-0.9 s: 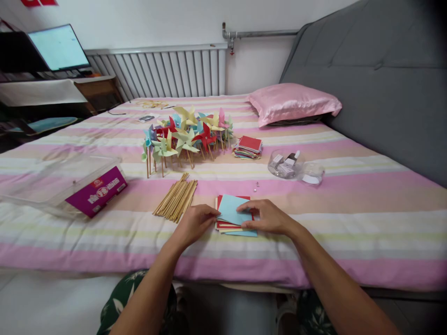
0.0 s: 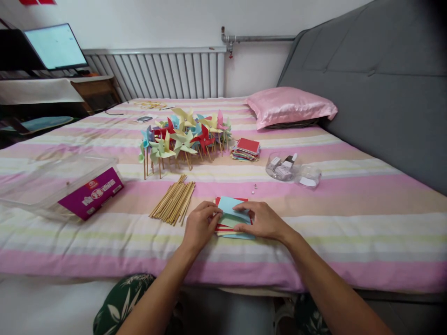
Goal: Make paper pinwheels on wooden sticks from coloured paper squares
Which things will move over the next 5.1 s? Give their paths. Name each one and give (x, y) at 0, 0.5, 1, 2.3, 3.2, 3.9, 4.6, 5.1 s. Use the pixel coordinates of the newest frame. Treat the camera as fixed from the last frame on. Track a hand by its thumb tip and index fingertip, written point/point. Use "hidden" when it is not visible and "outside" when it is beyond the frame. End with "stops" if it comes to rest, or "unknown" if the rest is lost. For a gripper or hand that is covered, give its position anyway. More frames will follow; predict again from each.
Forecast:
light blue paper square: (233, 208) (234, 203) (254, 181) (234, 207) (217, 213) (217, 226) (220, 231) (223, 232)
left hand: (219, 213)/(223, 213) (243, 235)/(242, 222) (239, 230)/(238, 214) (213, 209)/(217, 214) (184, 196)/(216, 199) (210, 212)/(218, 211) (218, 215)/(226, 218) (221, 220)/(227, 226)
right hand: (236, 227)/(233, 211) (242, 203)/(241, 211) (266, 182)/(263, 184) (247, 201)/(246, 202) (243, 217)/(233, 222) (236, 231)/(229, 232) (231, 232)/(233, 237) (230, 231)/(235, 238)

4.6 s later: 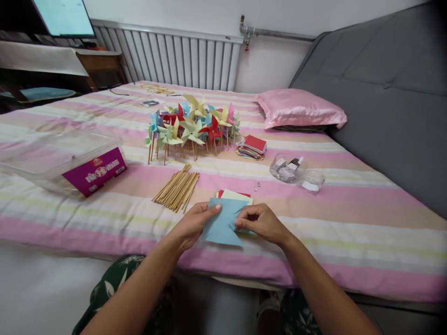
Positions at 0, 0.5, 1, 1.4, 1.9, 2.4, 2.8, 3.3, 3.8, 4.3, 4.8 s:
light blue paper square: (225, 221) (227, 222) (227, 224) (227, 213) (229, 213) (230, 213) (230, 214) (213, 201) (217, 207) (219, 203) (223, 203)
left hand: (224, 205)/(230, 210) (227, 210)/(231, 217) (235, 223)/(232, 221) (230, 213)/(227, 205) (233, 213)/(227, 208) (227, 206)/(228, 209) (232, 213)/(231, 210) (214, 198)/(212, 194) (218, 203)/(217, 199) (222, 205)/(220, 204) (225, 207)/(223, 206)
right hand: (236, 223)/(236, 228) (234, 222)/(238, 230) (234, 223)/(238, 229) (234, 217)/(238, 195) (235, 211)/(240, 191) (237, 210)/(240, 190) (235, 212)/(239, 190) (239, 212)/(238, 197) (228, 225)/(221, 223) (230, 216)/(229, 218) (231, 210)/(233, 215)

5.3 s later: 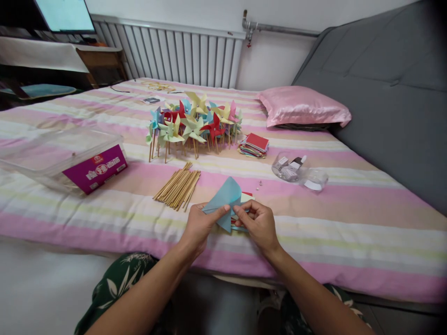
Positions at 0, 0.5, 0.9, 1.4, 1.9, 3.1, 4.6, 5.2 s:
light blue paper square: (228, 204) (228, 206) (231, 207) (234, 218) (234, 223) (217, 204) (226, 206) (229, 208)
left hand: (230, 207)/(229, 207) (230, 206)/(227, 206) (234, 208)/(235, 204) (235, 214)/(236, 217) (238, 219)/(238, 213) (217, 200)/(217, 196) (229, 206)/(228, 202) (232, 209)/(230, 210)
right hand: (234, 208)/(238, 214) (234, 210)/(242, 211) (237, 207)/(250, 191) (238, 214)/(238, 194) (237, 216)/(239, 192) (228, 225)/(219, 212) (232, 211)/(233, 214) (234, 211)/(235, 215)

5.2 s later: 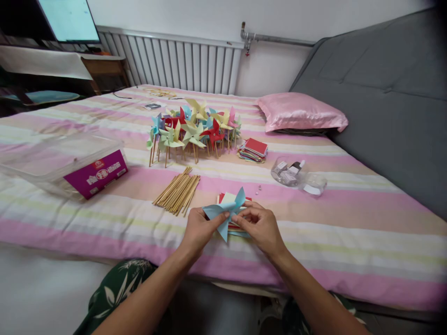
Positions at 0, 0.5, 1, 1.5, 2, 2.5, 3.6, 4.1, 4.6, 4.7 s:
light blue paper square: (228, 213) (227, 213) (229, 215) (231, 221) (231, 235) (230, 220) (221, 211) (224, 209) stops
left hand: (232, 214)/(230, 216) (231, 213)/(228, 210) (234, 214)/(232, 213) (232, 219)/(231, 219) (233, 237)/(225, 241) (231, 220)/(226, 223) (223, 213)/(218, 216) (225, 211)/(224, 216) stops
right hand: (233, 217)/(235, 220) (233, 217)/(237, 222) (234, 216)/(240, 201) (236, 220)/(237, 205) (233, 237)/(231, 213) (236, 219)/(238, 201) (225, 228)/(223, 226) (230, 217)/(230, 221) stops

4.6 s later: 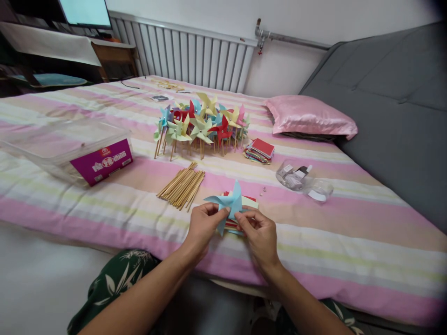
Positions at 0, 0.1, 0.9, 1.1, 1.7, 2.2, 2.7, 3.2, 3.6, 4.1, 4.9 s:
left hand: (232, 209)/(231, 213) (232, 208)/(231, 212) (236, 210)/(234, 216) (236, 211)/(232, 220) (224, 203)/(222, 209) (230, 206)/(226, 212) (234, 210)/(231, 215) (235, 208)/(231, 213) stops
right hand: (237, 214)/(237, 220) (237, 214)/(238, 221) (236, 213)/(236, 217) (237, 213)/(236, 217) (269, 197)/(266, 189) (264, 199)/(260, 200) (267, 206)/(263, 206) (270, 202)/(264, 200) (269, 200)/(263, 200) (268, 199)/(261, 200) (266, 202)/(259, 201)

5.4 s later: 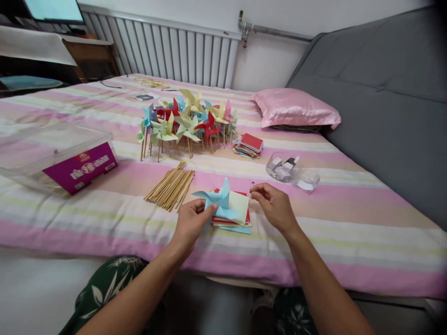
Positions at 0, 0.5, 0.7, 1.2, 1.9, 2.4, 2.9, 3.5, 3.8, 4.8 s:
light blue paper square: (219, 203) (221, 203) (223, 204) (222, 204) (223, 205) (223, 206) (224, 208) (224, 211) stops
small metal pin: (250, 192) (226, 211) (227, 210) (224, 210) (225, 212) (225, 212) hidden hidden hidden (222, 211)
left hand: (221, 205)/(219, 208) (223, 206)/(222, 210) (225, 209)/(224, 211) (223, 210)/(219, 220) (224, 211)/(221, 222) (225, 212)/(217, 227) (222, 212)/(222, 223) (220, 215)/(225, 217) (220, 214)/(222, 220) (226, 215)/(222, 219)
right hand: (254, 193)/(251, 192) (230, 212)/(227, 213) (229, 211)/(226, 212) (228, 211)/(225, 212) (228, 212)/(226, 213) (228, 211)/(226, 213) (227, 213)/(238, 209) (224, 214)/(220, 208) (223, 214)/(221, 210) (226, 211)/(220, 208)

